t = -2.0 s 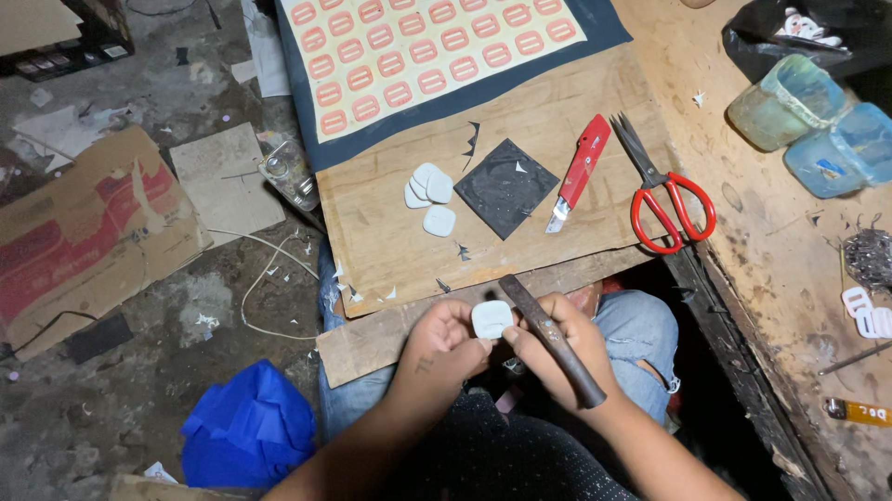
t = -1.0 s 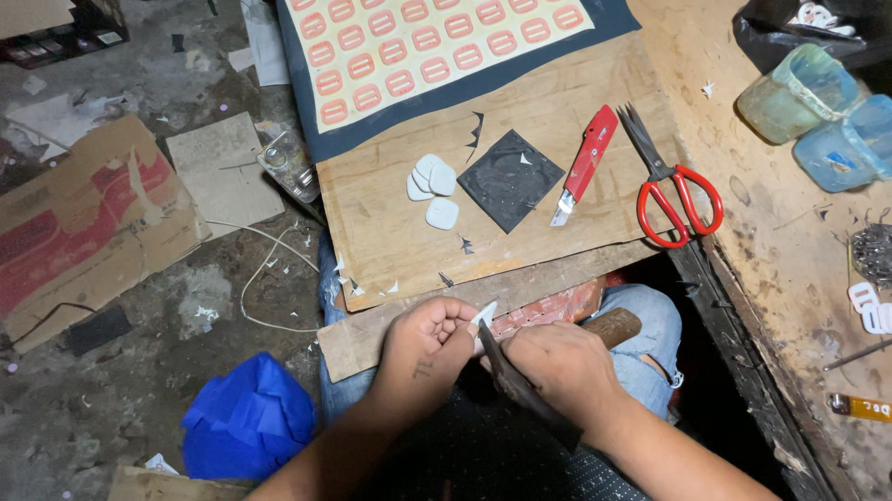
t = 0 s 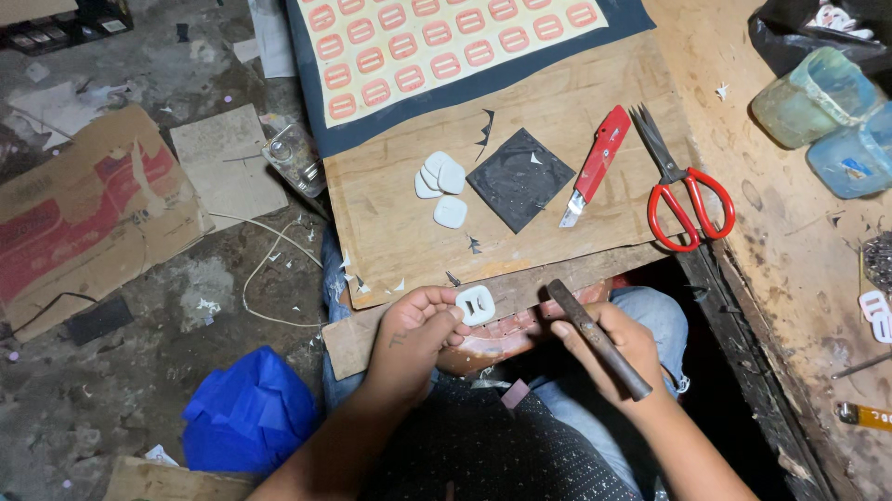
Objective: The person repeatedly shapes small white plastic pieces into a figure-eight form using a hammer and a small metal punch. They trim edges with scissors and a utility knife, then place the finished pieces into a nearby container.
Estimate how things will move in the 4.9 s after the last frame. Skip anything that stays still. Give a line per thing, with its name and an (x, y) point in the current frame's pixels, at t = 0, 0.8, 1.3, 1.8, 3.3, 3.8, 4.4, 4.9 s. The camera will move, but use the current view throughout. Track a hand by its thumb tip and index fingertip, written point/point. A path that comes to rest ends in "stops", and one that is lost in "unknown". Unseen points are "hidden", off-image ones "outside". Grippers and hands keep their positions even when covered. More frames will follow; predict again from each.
hammer with wooden handle: (598, 338) (545, 304) (547, 305) (533, 314) (523, 328) (536, 314) (557, 290) (570, 287)
left hand: (454, 315)/(460, 302) (466, 321)/(469, 303) (471, 326)/(478, 299) (475, 324)/(476, 304) (472, 327)/(465, 289) (477, 327)/(458, 283) (462, 305)/(463, 282) (482, 336)/(481, 304)
right hand: (558, 331)/(570, 323) (532, 329)/(558, 327) (529, 330)/(540, 311) (525, 326)/(517, 293) (512, 339)/(505, 310) (516, 332)/(516, 305) (539, 300)/(543, 267) (548, 297)/(553, 268)

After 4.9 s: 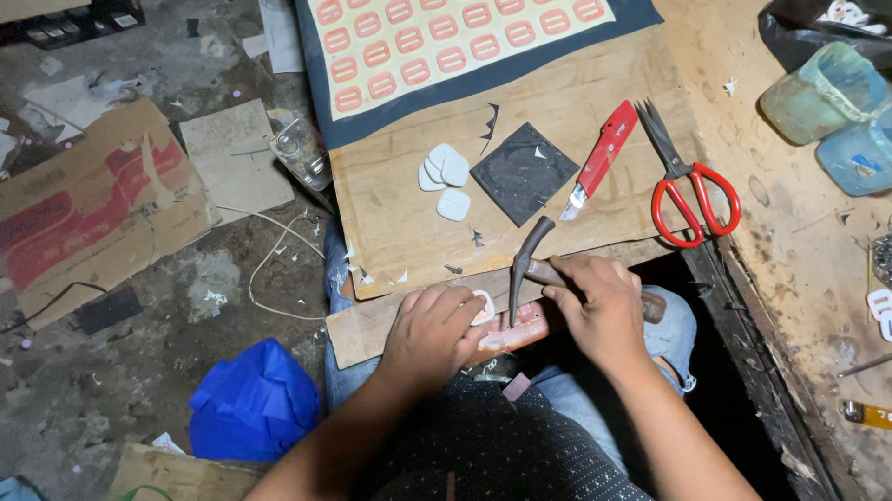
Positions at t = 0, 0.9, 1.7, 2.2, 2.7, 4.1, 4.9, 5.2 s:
white slotted plastic piece: (481, 308) (498, 335) (471, 313) (480, 314) (472, 292) (480, 296) (498, 309) (485, 296)
red utility knife: (602, 159) (602, 159) (602, 159) (592, 155) (581, 386) (568, 397) stops
left hand: (482, 331)/(481, 299) (488, 341)/(494, 311) (463, 315)/(466, 294) (471, 317)/(476, 302) (462, 296)/(459, 287) (465, 305)/(469, 292) (478, 322)/(488, 312) (470, 317)/(472, 286)
right hand: (550, 293)/(556, 263) (522, 336)/(516, 322) (665, 206)/(683, 190) (573, 170)/(606, 158) (529, 358)/(526, 330) (508, 358)/(513, 330) (505, 350)/(508, 323) (510, 349)/(515, 324)

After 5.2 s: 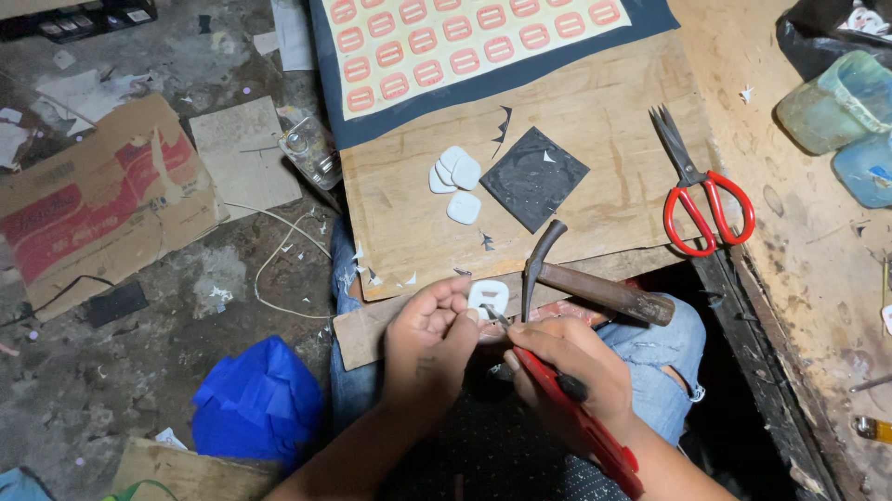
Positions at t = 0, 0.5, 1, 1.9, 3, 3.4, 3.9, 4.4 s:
white slotted plastic piece: (488, 299) (490, 315) (492, 302) (500, 317) (489, 313) (497, 321) (498, 324) (477, 307)
red utility knife: (571, 408) (588, 401) (600, 385) (588, 394) (584, 400) (573, 399) stops
left hand: (472, 320)/(475, 288) (480, 322)/(478, 308) (477, 318)/(483, 309) (488, 332)/(495, 327) (475, 326)/(486, 318) (482, 332)/(490, 324) (488, 336)/(497, 332) (469, 323)/(472, 311)

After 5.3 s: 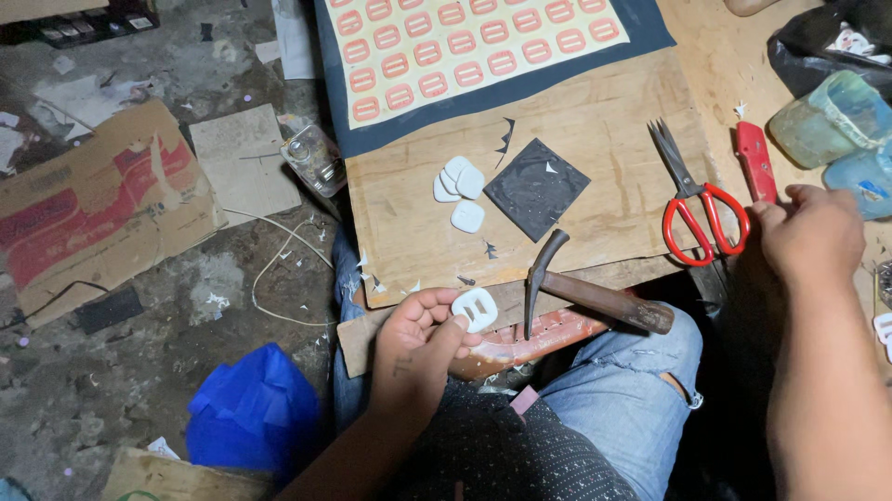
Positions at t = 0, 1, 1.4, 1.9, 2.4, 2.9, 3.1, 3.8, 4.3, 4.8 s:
white slotted plastic piece: (474, 309) (483, 320) (477, 327) (488, 331) (469, 328) (471, 331) (473, 334) (484, 314) (501, 340) (487, 324)
hammer with wooden handle: (585, 294) (564, 354) (564, 345) (533, 379) (539, 375) (545, 371) (536, 378) (556, 346) (567, 342) (558, 371)
left hand: (458, 321)/(461, 301) (471, 323)/(482, 316) (469, 335)/(481, 328) (466, 336)/(482, 325) (461, 324)/(469, 311) (468, 337)/(473, 325) (472, 342)/(479, 332) (470, 326)/(467, 295) (484, 336)/(496, 322) (477, 336)/(482, 321)
right hand: (758, 199)/(784, 192) (526, 369)/(522, 352) (520, 359)/(517, 343) (493, 371)/(499, 353) (495, 375)/(513, 370) (500, 372)/(517, 367) (499, 379)/(502, 362) (507, 346)/(518, 327) (523, 343)/(526, 327) (505, 370)/(512, 354)

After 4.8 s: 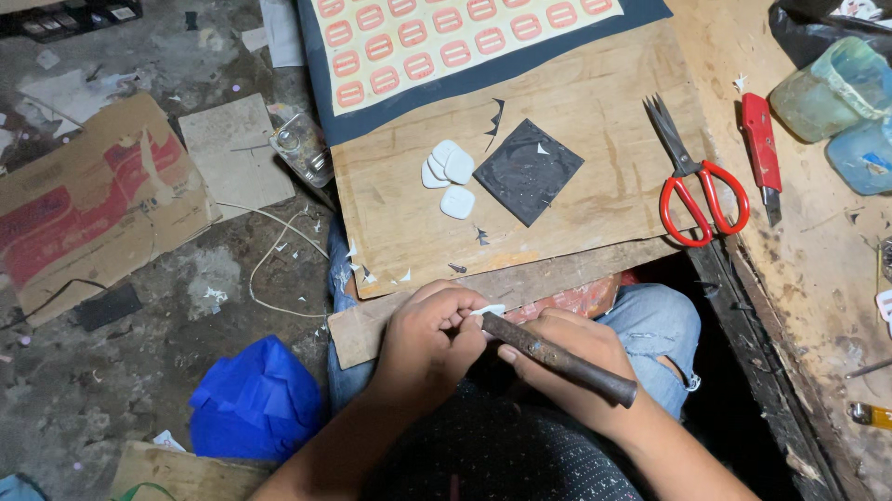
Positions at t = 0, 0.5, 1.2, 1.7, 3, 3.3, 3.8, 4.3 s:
white slotted plastic piece: (486, 312) (491, 322) (473, 318) (474, 322) (476, 293) (475, 289) (487, 293) (488, 295)
hammer with wooden handle: (557, 358) (540, 369) (543, 371) (539, 368) (545, 299) (531, 310) (549, 316) (553, 316)
right hand: (505, 357)/(512, 341) (503, 360)/(513, 342) (497, 363)/(522, 360) (494, 359)/(507, 350) (524, 311)/(526, 281) (522, 327)/(499, 281) (536, 335)/(517, 291) (538, 335)/(522, 291)

